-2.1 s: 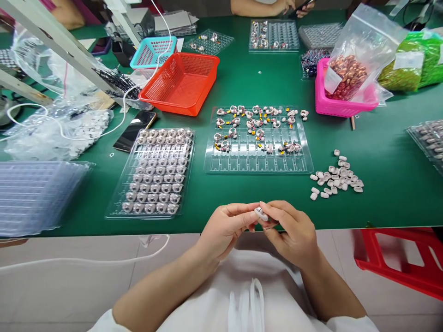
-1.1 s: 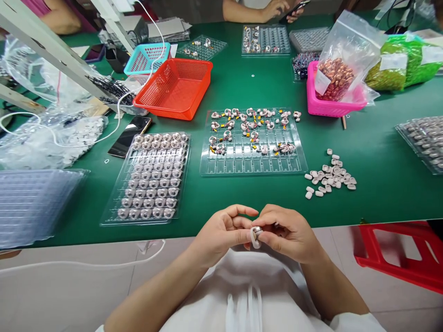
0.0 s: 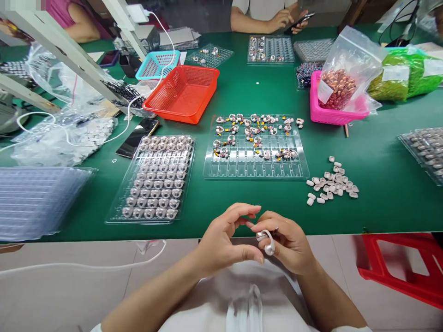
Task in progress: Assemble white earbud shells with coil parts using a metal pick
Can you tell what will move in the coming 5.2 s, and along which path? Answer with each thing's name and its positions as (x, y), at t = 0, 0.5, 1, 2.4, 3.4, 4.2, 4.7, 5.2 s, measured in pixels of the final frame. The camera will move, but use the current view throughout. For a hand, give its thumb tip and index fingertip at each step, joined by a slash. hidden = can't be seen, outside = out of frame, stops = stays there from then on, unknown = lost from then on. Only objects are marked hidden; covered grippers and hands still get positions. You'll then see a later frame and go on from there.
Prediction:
white earbud shell with coil part: (267, 242) (269, 245) (257, 236) (252, 239) (167, 156) hidden hidden hidden
white earbud shell with coil part: (224, 153) (224, 153) (224, 153) (224, 153) (224, 153) (224, 153) (225, 148) (251, 214)
metal tweezers: hidden (295, 247) (281, 240) (268, 260) (266, 234) (234, 155) (250, 178) (271, 208)
left hand: (265, 264)/(261, 211) (267, 258)/(270, 222) (258, 246)/(261, 216) (256, 236)/(256, 237) (173, 153)/(178, 152) (228, 203)/(234, 197) (228, 204)/(232, 193) (247, 230)/(242, 201)
right hand: (259, 243)/(254, 232) (263, 248)/(255, 241) (254, 236)/(252, 239) (255, 237)/(250, 230) (254, 229)/(243, 220) (234, 158)/(230, 155) (224, 155)/(225, 153) (257, 216)/(259, 212)

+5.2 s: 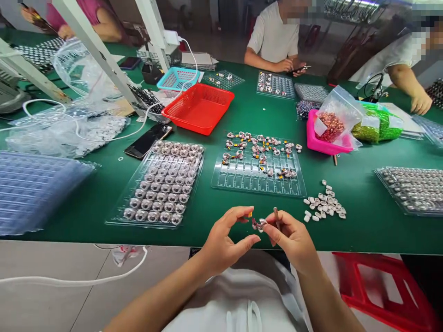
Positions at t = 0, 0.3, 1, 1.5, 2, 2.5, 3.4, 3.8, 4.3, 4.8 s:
white earbud shell with coil part: (260, 224) (264, 234) (263, 238) (264, 240) (266, 243) (264, 242) (259, 238) (260, 234) stops
metal tweezers: (277, 219) (284, 227) (278, 230) (278, 229) (283, 234) (283, 234) (279, 239) (278, 241) (273, 230) (275, 231)
left hand: (256, 239)/(253, 211) (261, 239)/(268, 233) (260, 244)/(270, 232) (261, 244)/(272, 234) (262, 249)/(274, 237) (263, 248)/(271, 235) (259, 235)/(260, 235) (257, 232)/(256, 226) (260, 231)/(259, 224) (260, 232)/(260, 226)
right hand: (265, 226)/(265, 223) (270, 230)/(267, 230) (268, 239)/(265, 240) (268, 240)/(265, 245) (270, 245)/(268, 250) (269, 245)/(267, 249) (266, 246)/(262, 236) (262, 238)/(263, 237) (264, 234)/(260, 231) (266, 233)/(262, 233)

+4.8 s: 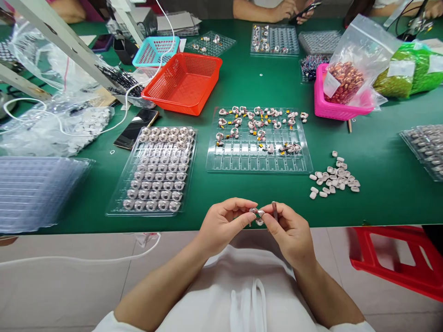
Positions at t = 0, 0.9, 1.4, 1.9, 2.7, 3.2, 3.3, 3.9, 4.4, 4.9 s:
white earbud shell with coil part: (258, 216) (258, 216) (257, 217) (257, 216) (255, 216) (255, 217) (255, 218) (255, 232) (257, 230) (257, 220)
metal tweezers: (275, 212) (274, 209) (280, 223) (275, 220) (274, 229) (275, 222) (276, 224) (274, 231) (276, 225) (280, 224)
left hand: (256, 215)/(257, 208) (252, 218)/(260, 208) (254, 217)/(263, 210) (256, 221)/(258, 214) (253, 220)/(258, 213) (254, 221)/(261, 213) (253, 222)/(260, 214) (256, 235)/(257, 225) (258, 232)/(263, 214) (254, 228)/(248, 222)
right hand: (264, 215)/(261, 215) (264, 214)/(260, 212) (262, 219)/(259, 215) (262, 221)/(259, 217) (261, 224)/(258, 218) (259, 223)/(258, 220) (260, 223)/(257, 221) (260, 233)/(259, 234) (261, 229)/(257, 231) (266, 220)/(259, 214)

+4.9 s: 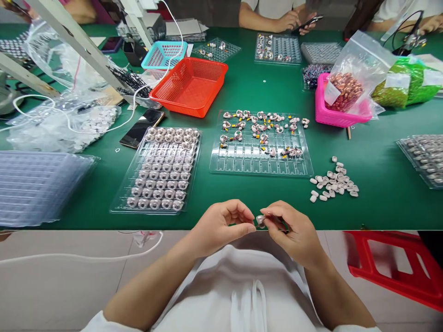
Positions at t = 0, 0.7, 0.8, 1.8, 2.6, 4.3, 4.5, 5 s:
white earbud shell with coil part: (260, 220) (260, 232) (259, 237) (258, 221) (257, 214) (261, 217) (258, 216) (256, 214)
metal tweezers: (282, 224) (281, 237) (274, 245) (280, 216) (279, 219) (276, 217) (276, 212) (272, 215)
left hand: (258, 228)/(251, 222) (262, 234)/(262, 229) (264, 237)/(263, 234) (255, 218)/(267, 215) (259, 212)/(261, 207) unknown
right hand: (269, 221)/(262, 214) (267, 227)/(259, 226) (263, 230)/(255, 230) (268, 217)/(265, 219) (269, 217)/(267, 215) (269, 224)/(264, 215) (268, 221)/(263, 212) (262, 224)/(258, 214)

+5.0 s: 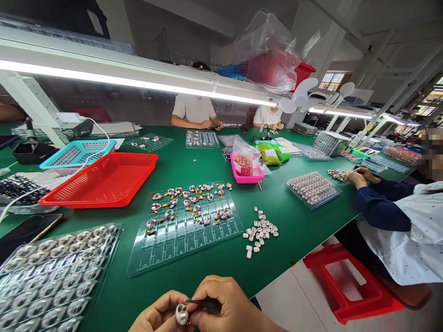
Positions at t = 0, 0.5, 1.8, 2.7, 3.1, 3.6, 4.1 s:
white earbud shell with coil part: (182, 314) (181, 323) (190, 304) (188, 305) (189, 307) (184, 303) (185, 303)
metal tweezers: (202, 302) hidden (205, 294) (203, 294) (203, 293) (208, 305) (203, 296)
right hand: (191, 324)/(185, 312) (193, 328)/(183, 319) (194, 307)/(196, 312) (192, 305)/(194, 313) (192, 306)/(197, 313) (194, 310)/(185, 312) (191, 304)/(191, 311)

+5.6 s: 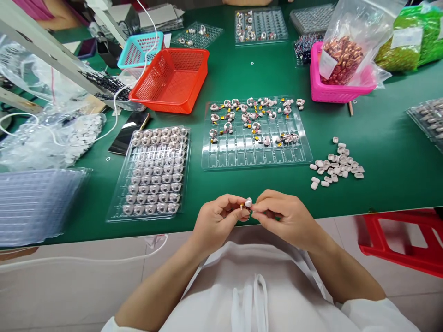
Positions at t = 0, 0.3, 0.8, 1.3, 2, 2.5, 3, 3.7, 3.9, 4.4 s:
white earbud shell with coil part: (248, 204) (251, 207) (250, 217) (247, 214) (245, 207) (245, 207) (244, 209) (248, 214) stops
metal tweezers: (273, 216) (259, 224) (259, 244) (282, 227) (307, 222) (293, 223) (293, 225) (290, 207) (311, 201) (276, 210)
left hand: (249, 209)/(248, 206) (251, 212)/(252, 208) (247, 217)/(254, 217) (252, 215)/(252, 213) (245, 203)/(246, 202) (245, 203)/(246, 202) (246, 206)/(248, 204) (249, 210)/(252, 212) (247, 208)/(251, 210) (251, 210)/(255, 204)
right hand: (257, 215)/(251, 215) (261, 215)/(256, 216) (257, 227)/(253, 224) (271, 222)/(259, 216) (290, 223)/(285, 211) (277, 225)/(273, 214) (276, 226)/(272, 218) (284, 209)/(277, 207) (295, 202)/(279, 206) (252, 216)/(255, 210)

